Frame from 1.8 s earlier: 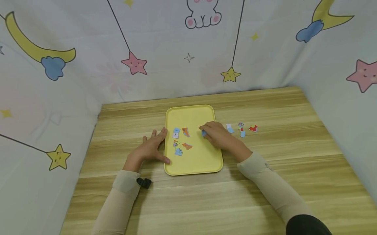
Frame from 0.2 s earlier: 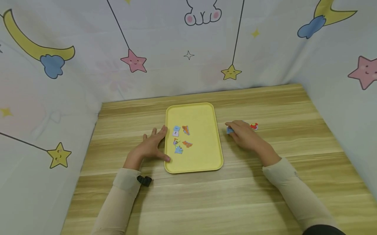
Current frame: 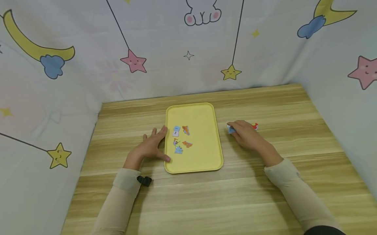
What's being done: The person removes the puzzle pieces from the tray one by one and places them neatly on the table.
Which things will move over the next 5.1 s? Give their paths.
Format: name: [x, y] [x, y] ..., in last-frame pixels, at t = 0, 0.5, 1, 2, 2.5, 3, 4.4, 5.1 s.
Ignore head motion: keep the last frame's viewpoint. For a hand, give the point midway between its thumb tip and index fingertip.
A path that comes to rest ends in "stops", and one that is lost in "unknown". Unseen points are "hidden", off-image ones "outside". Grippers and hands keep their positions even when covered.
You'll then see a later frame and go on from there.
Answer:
small light blue puzzle piece: [232, 131] [240, 129] [253, 130] [266, 131] stops
right hand: [226, 128] [234, 127] [247, 126] [259, 126] [238, 125] [220, 128] [193, 138] [184, 144]

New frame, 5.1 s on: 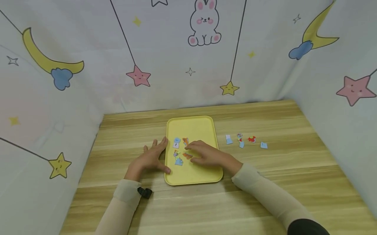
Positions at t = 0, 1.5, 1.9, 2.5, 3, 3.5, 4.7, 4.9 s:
orange puzzle piece: [187, 156] [191, 151] [195, 149] [203, 147] [212, 147] [223, 148] hidden hidden
right hand: [185, 154] [187, 152] [191, 150] [199, 148] [208, 149] [218, 148] [199, 151] [195, 152]

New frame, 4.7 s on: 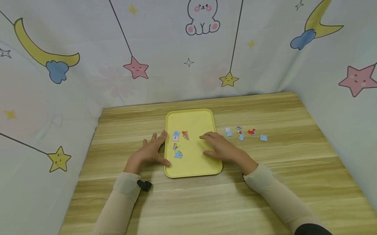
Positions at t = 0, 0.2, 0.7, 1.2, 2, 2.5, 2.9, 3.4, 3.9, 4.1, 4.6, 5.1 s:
orange and white puzzle piece: [186, 135] [186, 135] [186, 135] [186, 135] [186, 137] [187, 138] [188, 139] [193, 139] hidden hidden hidden [222, 141]
right hand: [198, 145] [194, 145] [190, 144] [185, 141] [180, 138] [181, 138] [183, 139] [188, 138] [193, 137] [196, 138] [205, 138] [217, 138]

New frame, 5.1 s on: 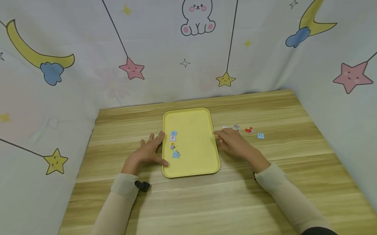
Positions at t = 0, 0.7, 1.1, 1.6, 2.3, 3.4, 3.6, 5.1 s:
orange puzzle piece: [225, 143] [225, 143] [225, 143] [226, 146] [233, 144] hidden hidden [234, 145]
orange and white puzzle piece: [220, 140] hidden hidden hidden hidden hidden [247, 146] [247, 146]
right hand: [214, 137] [223, 145] [226, 146] [223, 146] [229, 145] [218, 141] [208, 142] [177, 148]

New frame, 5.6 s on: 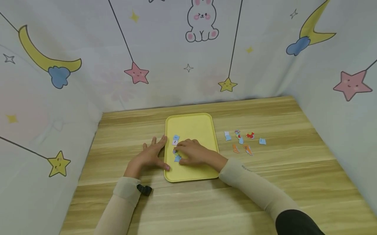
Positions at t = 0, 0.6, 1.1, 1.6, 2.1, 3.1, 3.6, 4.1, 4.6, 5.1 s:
blue and yellow puzzle piece: [177, 155] [177, 157] [179, 157] [185, 156] [192, 152] [203, 149] [210, 148] [216, 148] [225, 148] [233, 146]
right hand: [174, 155] [173, 157] [174, 157] [180, 155] [187, 151] [198, 148] [206, 146] [212, 147] [220, 146] [229, 145]

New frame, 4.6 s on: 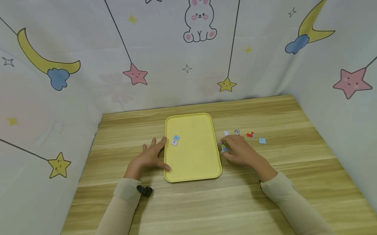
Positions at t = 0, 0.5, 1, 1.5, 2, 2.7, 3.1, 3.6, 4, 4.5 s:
blue and yellow puzzle piece: [224, 148] [233, 146] [241, 144] [245, 143] [251, 144] [255, 147] stops
right hand: [219, 146] [228, 144] [237, 143] [242, 142] [246, 144] [251, 147] [247, 145] [226, 143] [215, 142] [200, 144]

